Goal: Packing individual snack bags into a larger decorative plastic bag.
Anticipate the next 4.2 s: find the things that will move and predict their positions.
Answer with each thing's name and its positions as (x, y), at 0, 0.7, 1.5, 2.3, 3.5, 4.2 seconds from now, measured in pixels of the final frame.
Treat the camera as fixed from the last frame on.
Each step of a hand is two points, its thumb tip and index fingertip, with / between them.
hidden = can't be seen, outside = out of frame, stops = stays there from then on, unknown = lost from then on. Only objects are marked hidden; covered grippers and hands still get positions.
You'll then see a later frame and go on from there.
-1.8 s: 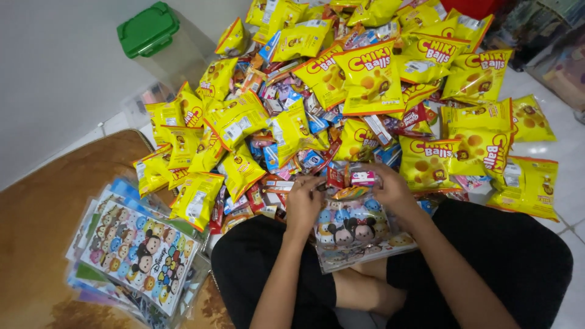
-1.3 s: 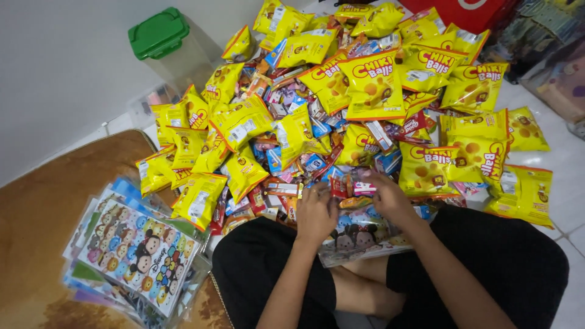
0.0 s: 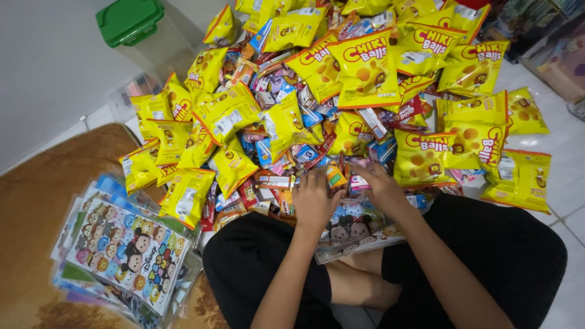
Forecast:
Disney Tsum Tsum plastic bag: (355, 226) (352, 225) (348, 216) (337, 192) (322, 163) (303, 126)
bunch of small wrapped snacks: (347, 180) (344, 181) (340, 164) hidden hidden hidden
left hand: (341, 192)/(323, 173) (332, 193)/(327, 182) (298, 167)/(309, 157) (283, 156)/(299, 145) (244, 159)/(226, 129) (312, 191)/(305, 189)
right hand: (362, 191)/(349, 168) (360, 193)/(348, 174) (376, 168)/(352, 146) (390, 147)/(360, 124) (364, 200)/(377, 156) (350, 192)/(354, 177)

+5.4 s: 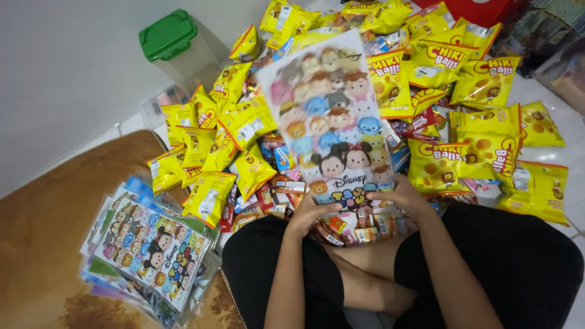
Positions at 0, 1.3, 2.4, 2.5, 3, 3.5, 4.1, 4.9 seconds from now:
Disney Tsum Tsum plastic bag: (329, 128) (338, 126) (359, 169) (358, 170) (369, 200) (360, 203) (344, 180) (355, 192)
yellow Chiki Balls snack bag: (251, 171) (251, 171) (251, 171) (251, 171) (251, 171) (251, 171) (251, 171) (248, 159)
left hand: (343, 209)/(335, 187) (343, 200)/(331, 187) (332, 193)/(325, 187) (332, 190)/(322, 183) (331, 194)/(328, 179) (330, 194)/(325, 179) (279, 179)/(256, 159) (251, 169)/(238, 159)
right hand: (366, 205)/(368, 180) (364, 204)/(366, 179) (385, 189)/(390, 175) (390, 183)/(398, 169) (430, 165)/(433, 144) (403, 165)/(390, 156) (412, 168)/(385, 143) (405, 202)/(375, 152)

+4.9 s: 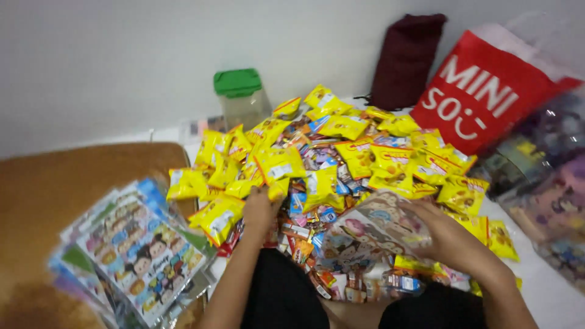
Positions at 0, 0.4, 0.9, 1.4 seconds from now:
Disney Tsum Tsum plastic bag: (375, 233) (376, 245) (377, 244) (406, 243)
yellow Chiki Balls snack bag: (276, 189) (407, 184) (422, 199) (421, 238)
left hand: (277, 198)/(267, 188) (391, 188)/(381, 144) (407, 198)/(417, 172) (406, 220)/(402, 204)
right hand: (413, 250)/(398, 205) (417, 252)/(410, 210) (431, 235)/(423, 201) (458, 241)/(435, 205)

